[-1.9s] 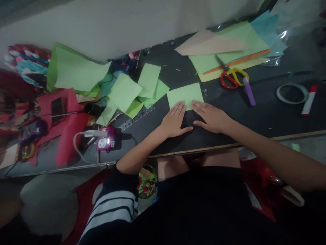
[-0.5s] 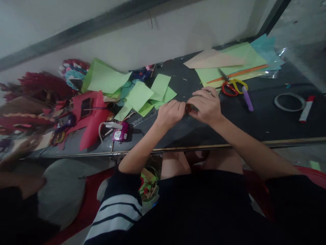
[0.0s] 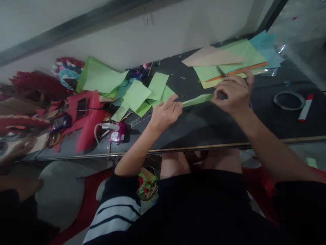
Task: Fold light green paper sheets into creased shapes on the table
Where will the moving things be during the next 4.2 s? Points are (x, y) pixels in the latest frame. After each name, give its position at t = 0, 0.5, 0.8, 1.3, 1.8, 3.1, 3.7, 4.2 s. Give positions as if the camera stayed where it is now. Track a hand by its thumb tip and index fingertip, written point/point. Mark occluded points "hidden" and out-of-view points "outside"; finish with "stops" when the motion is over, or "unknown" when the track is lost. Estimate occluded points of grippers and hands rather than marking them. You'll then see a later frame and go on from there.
folded light green paper sheet: (196, 101) (192, 102) (193, 101) (194, 82) (193, 102) (196, 109) (185, 102) (182, 101)
left hand: (178, 104)/(178, 109) (173, 95)/(175, 103) (174, 93)/(174, 97) (187, 96)/(191, 88) (183, 91)/(179, 79) (185, 95)/(178, 103) (174, 89)/(164, 97) (172, 94)/(170, 101)
right hand: (215, 92)/(216, 96) (200, 100)/(198, 98) (208, 99)/(206, 103) (223, 78)/(210, 83) (194, 96)/(198, 101) (186, 104)/(188, 102) (198, 100)/(207, 102) (198, 106)/(187, 105)

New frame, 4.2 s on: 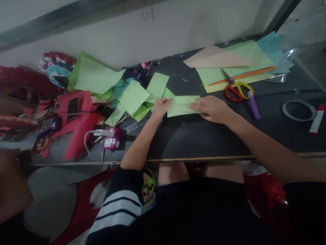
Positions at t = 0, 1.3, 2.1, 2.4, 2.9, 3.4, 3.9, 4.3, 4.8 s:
folded light green paper sheet: (183, 105) (188, 109) (188, 109) (190, 109) (186, 109) (189, 107) (188, 113) (190, 114) (185, 105)
left hand: (173, 97)/(170, 104) (177, 114)/(180, 115) (181, 114)/(179, 117) (180, 114)/(187, 113) (187, 131)/(188, 115) (187, 128)/(189, 113) (188, 114)/(189, 110) (193, 116)/(192, 104) (191, 103)/(187, 101)
right hand: (200, 112)/(188, 110) (199, 107)/(199, 110) (200, 105)/(192, 105) (198, 105)/(191, 105) (192, 111)/(182, 107) (198, 126)/(196, 110) (197, 115)/(193, 110) (200, 109)/(195, 107) (189, 98)/(194, 99)

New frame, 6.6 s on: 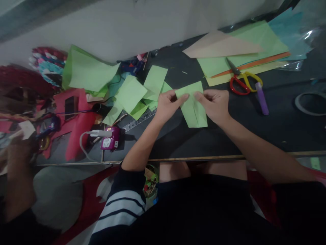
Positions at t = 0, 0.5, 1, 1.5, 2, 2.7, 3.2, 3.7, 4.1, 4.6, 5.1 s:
folded light green paper sheet: (192, 105) (189, 113) (178, 100) (182, 95) (189, 105) (188, 103) (181, 97) (191, 112) (189, 101) (186, 98) (185, 97)
left hand: (192, 92)/(182, 101) (186, 96)/(184, 98) (167, 84)/(164, 87) (166, 82)/(166, 86) (178, 86)/(166, 101) (176, 90)/(165, 107) (168, 86)/(166, 102) (179, 87)/(166, 101) (188, 95)/(180, 101) (185, 95)/(179, 100) (188, 100)/(182, 96)
right hand: (191, 91)/(202, 105) (177, 110)/(192, 113) (179, 115)/(191, 121) (176, 96)/(191, 92) (185, 113)/(199, 104) (177, 92)/(180, 93) (195, 90)/(196, 91) unknown

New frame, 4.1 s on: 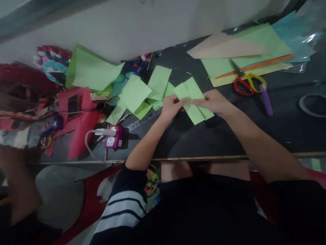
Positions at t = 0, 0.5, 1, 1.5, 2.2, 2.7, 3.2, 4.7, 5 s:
folded light green paper sheet: (193, 101) (190, 98) (189, 97) (184, 91) (188, 85) (187, 96) (186, 105) (196, 87) (197, 86)
left hand: (193, 95)/(184, 101) (189, 95)/(183, 100) (192, 100)/(186, 96) (189, 95)/(180, 92) (196, 104)/(189, 101) (183, 89)/(179, 99) (180, 88)/(178, 91) (197, 106)/(188, 109) (195, 107)/(188, 109)
right hand: (184, 103)/(193, 104) (187, 101)/(192, 103) (187, 99)/(193, 103) (186, 104)/(193, 105) (186, 100)/(192, 103) (185, 111)/(191, 110) (187, 122)/(191, 114) (188, 106)/(192, 98) (188, 105)/(191, 99)

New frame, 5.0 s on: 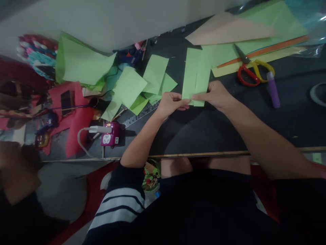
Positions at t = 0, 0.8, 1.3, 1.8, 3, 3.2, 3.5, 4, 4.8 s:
folded light green paper sheet: (196, 77) (195, 69) (177, 58) (181, 67) (177, 82) stops
left hand: (195, 100)/(187, 102) (190, 95)/(185, 99) (182, 89)/(184, 93) (179, 87)/(181, 90) (186, 86)/(181, 83) (184, 86)/(180, 85) (183, 84)/(181, 86) (183, 84)/(177, 86) (182, 83)/(177, 85)
right hand: (187, 99)/(190, 91) (185, 105)/(191, 99) (177, 92)/(189, 91) (175, 95)/(185, 98) (188, 102)/(192, 100) (186, 93)/(194, 95) (180, 100)/(191, 99) (178, 101)/(188, 100) (179, 107)/(188, 105)

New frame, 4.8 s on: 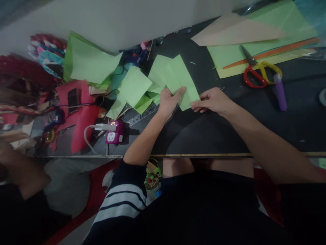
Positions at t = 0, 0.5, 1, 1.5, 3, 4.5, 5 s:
folded light green paper sheet: (181, 82) (182, 83) (194, 97) (194, 96) (199, 97) (185, 82) (179, 80)
left hand: (187, 84)/(182, 85) (190, 86)/(185, 86) (200, 103)/(195, 100) (199, 101)/(194, 100) (200, 105)/(196, 94) (191, 89)/(191, 87) (184, 85)/(184, 81)
right hand: (183, 108)/(192, 105) (182, 105)/(191, 103) (191, 87)/(201, 95) (190, 85)/(197, 94) (199, 79)/(204, 81) (184, 95)/(194, 96) (182, 105)/(190, 103)

